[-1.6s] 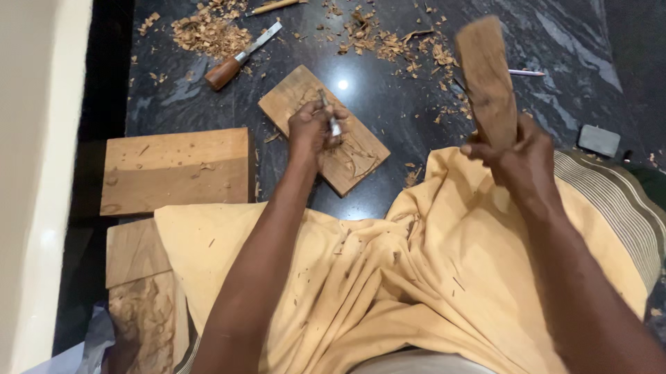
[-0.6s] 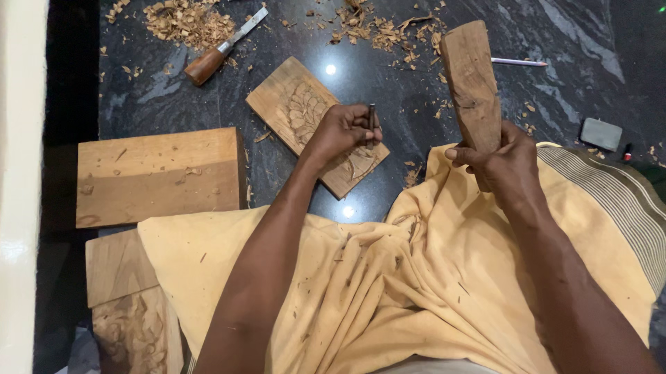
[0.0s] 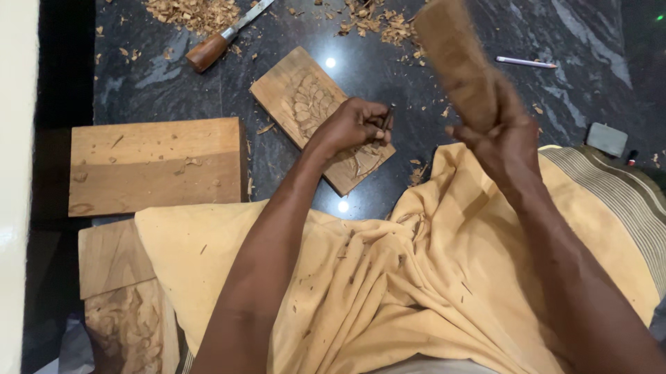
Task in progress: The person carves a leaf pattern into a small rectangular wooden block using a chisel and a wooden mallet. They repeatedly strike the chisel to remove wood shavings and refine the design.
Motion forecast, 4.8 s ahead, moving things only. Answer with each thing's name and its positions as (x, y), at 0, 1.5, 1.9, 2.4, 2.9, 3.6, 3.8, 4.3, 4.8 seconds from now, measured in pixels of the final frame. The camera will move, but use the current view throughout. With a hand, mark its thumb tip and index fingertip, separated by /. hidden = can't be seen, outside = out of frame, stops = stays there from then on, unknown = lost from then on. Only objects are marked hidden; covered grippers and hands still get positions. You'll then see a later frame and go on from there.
wooden mallet: (463, 75) (478, 78) (475, 77) (439, 107) (464, 87) (413, 115) (424, 105) (412, 118) (423, 111)
small all-metal chisel: (383, 129) (375, 124) (379, 130) (377, 130) (367, 125) (369, 130) (366, 133) (363, 135) (338, 98)
left hand: (383, 133)/(387, 132) (376, 128)/(382, 126) (379, 136)/(384, 135) (374, 137)/(378, 143) (368, 130)/(373, 129) (368, 139)/(373, 140) (367, 140)/(371, 142) (356, 144)/(356, 146) (335, 107)/(342, 100)
right hand: (454, 131)/(489, 75) (456, 137)/(498, 78) (452, 136)/(497, 78) (432, 156)/(465, 102) (443, 146)/(482, 92) (430, 167)/(445, 112) (455, 126)/(447, 99) (449, 126)/(428, 114) (418, 163)/(437, 110)

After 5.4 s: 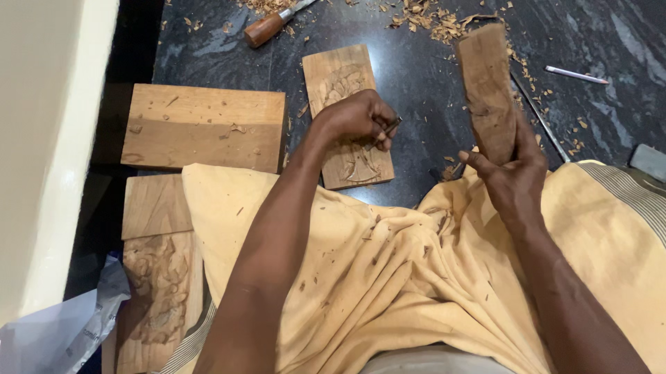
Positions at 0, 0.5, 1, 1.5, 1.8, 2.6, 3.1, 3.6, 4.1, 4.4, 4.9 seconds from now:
wooden mallet: (490, 99) (488, 102) (425, 129) (427, 134) (417, 143) (428, 140) (422, 125) (433, 124) (433, 124) (429, 123) (434, 129)
small all-metal chisel: (389, 129) (389, 129) (385, 134) (383, 136) (377, 138) (344, 97) (304, 122) (288, 100) (282, 124) (301, 132) (319, 135)
left hand: (384, 137)/(390, 139) (379, 140)/(386, 142) (379, 140)/(387, 143) (376, 140)/(387, 144) (365, 140)/(377, 146) (349, 87)/(353, 88) (302, 130)/(296, 122) (285, 91)/(285, 87) (270, 118)/(279, 113) (306, 130)/(303, 122) (329, 139)/(326, 126)
right hand: (462, 156)/(510, 104) (458, 159)/(509, 108) (433, 185)/(456, 130) (448, 155)/(439, 135) (417, 194)/(444, 141) (419, 185)/(439, 141) (414, 157)/(441, 137) (344, 164)/(354, 160) (370, 143)/(374, 126) (425, 144)/(450, 118) (426, 155)/(430, 149)

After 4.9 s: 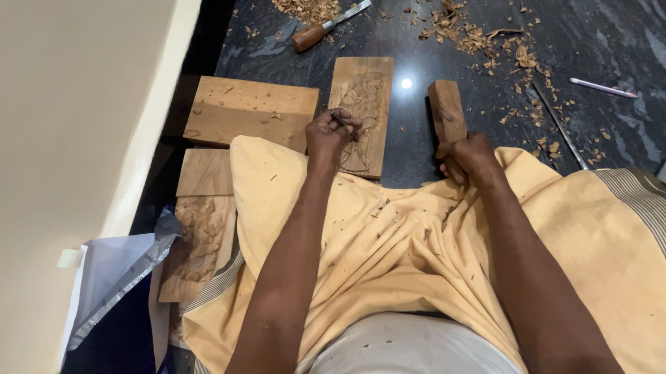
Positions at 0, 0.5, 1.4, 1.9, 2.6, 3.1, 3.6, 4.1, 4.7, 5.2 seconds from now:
wooden mallet: (450, 127) (451, 96) (411, 85) (445, 84) (386, 93) (411, 96) (428, 78) (395, 71) (413, 93) (432, 69)
small all-metal chisel: (342, 124) (347, 126) (357, 132) (344, 127) (360, 124) (353, 125) (351, 127) (360, 124) (338, 124) (350, 125)
left hand: (351, 128)/(350, 115) (354, 129)/(356, 119) (362, 130)/(361, 132) (351, 128)/(349, 119) (359, 131)/(362, 117) (356, 122)/(356, 118) (358, 128)/(359, 126) (362, 130)/(367, 123) (338, 122)/(338, 120) (356, 126)/(357, 124)
right hand: (440, 150)/(446, 146) (442, 142)/(458, 115) (426, 136)/(442, 77) (441, 136)/(470, 80) (412, 136)/(410, 86) (424, 144)/(437, 84) (438, 129)/(459, 65) (410, 119)/(429, 59) (423, 147)/(438, 88) (433, 120)/(463, 53)

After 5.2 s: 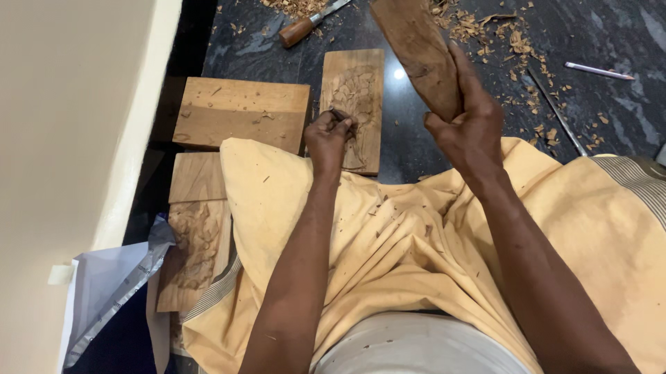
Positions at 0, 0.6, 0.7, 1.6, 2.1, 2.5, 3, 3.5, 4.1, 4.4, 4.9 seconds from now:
wooden mallet: (425, 59) (367, 89) (369, 108) (416, 56) (401, 74) (371, 106) (383, 71) (440, 66) (411, 66) (371, 115) (426, 109)
small all-metal chisel: (342, 121) (350, 120) (348, 125) (345, 126) (347, 127) (350, 124) (350, 130) (342, 135) (352, 134) (350, 138) (325, 121)
left hand: (348, 122)/(350, 120) (354, 126)/(355, 120) (350, 126)/(352, 118) (351, 127)/(352, 126) (353, 131)/(353, 134) (354, 130)/(354, 125) (354, 134)/(355, 132) (351, 132)/(351, 133) (356, 138)/(357, 134) (353, 141)/(355, 135) (324, 117)/(327, 118)
right hand: (428, 113)/(457, 41) (402, 131)/(391, 77) (409, 134)/(385, 93) (430, 107)/(453, 37) (425, 121)/(431, 64) (412, 139)/(395, 97) (413, 121)/(424, 67) (443, 119)/(473, 55) (431, 113)/(453, 52) (410, 150)/(402, 103) (407, 155)/(427, 144)

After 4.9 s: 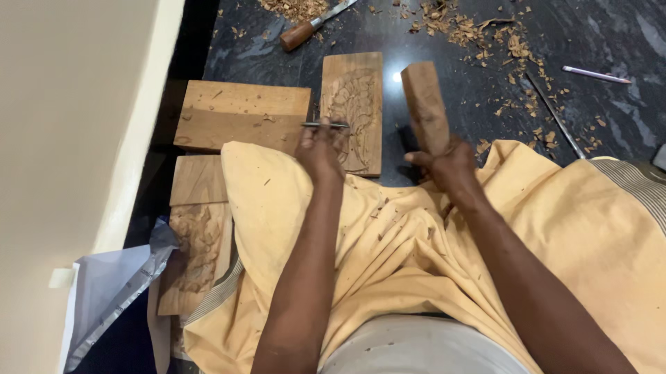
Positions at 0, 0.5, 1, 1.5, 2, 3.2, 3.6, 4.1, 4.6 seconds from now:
wooden mallet: (428, 112) (421, 91) (421, 106) (407, 119) (405, 121) (431, 83) (471, 134) (497, 134) (493, 102)
small all-metal chisel: (326, 125) (305, 114) (314, 113) (321, 120) (325, 128) (331, 102) (363, 60) (377, 102) (386, 101)
small wooden block with leaf carving: (351, 114) (357, 105) (358, 101) (355, 107) (355, 112) (379, 103) (423, 124) stops
left hand: (325, 120)/(328, 121) (305, 109)/(307, 109) (317, 108)/(317, 109) (323, 117)/(325, 114) (333, 126)/(333, 127) (333, 96)/(341, 100) (370, 56)/(376, 59) (385, 107)/(384, 99) (392, 107)/(389, 104)
right hand: (408, 159)/(429, 148) (405, 135)/(437, 121) (398, 141)/(420, 136) (385, 151)/(399, 158) (384, 156)/(395, 154) (397, 114)/(420, 105) (438, 157)/(446, 161) (461, 162)/(469, 165) (456, 146)/(480, 137)

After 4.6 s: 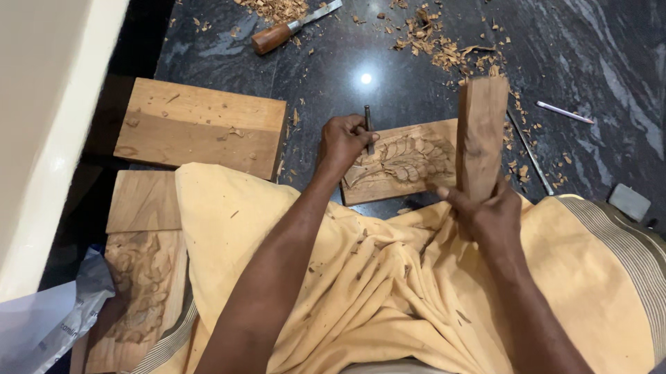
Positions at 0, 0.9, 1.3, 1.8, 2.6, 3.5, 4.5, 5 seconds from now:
wooden mallet: (481, 148) (483, 38) (432, 37) (402, 97) (468, 41) (395, 101) (458, 41) (401, 89)
right hand: (443, 188)/(465, 179) (455, 83)/(499, 40) (427, 74)/(442, 16) (444, 105)/(419, 75) (444, 83)/(478, 23) (443, 129)/(432, 89) (430, 79)/(466, 24) (432, 119)/(436, 73)

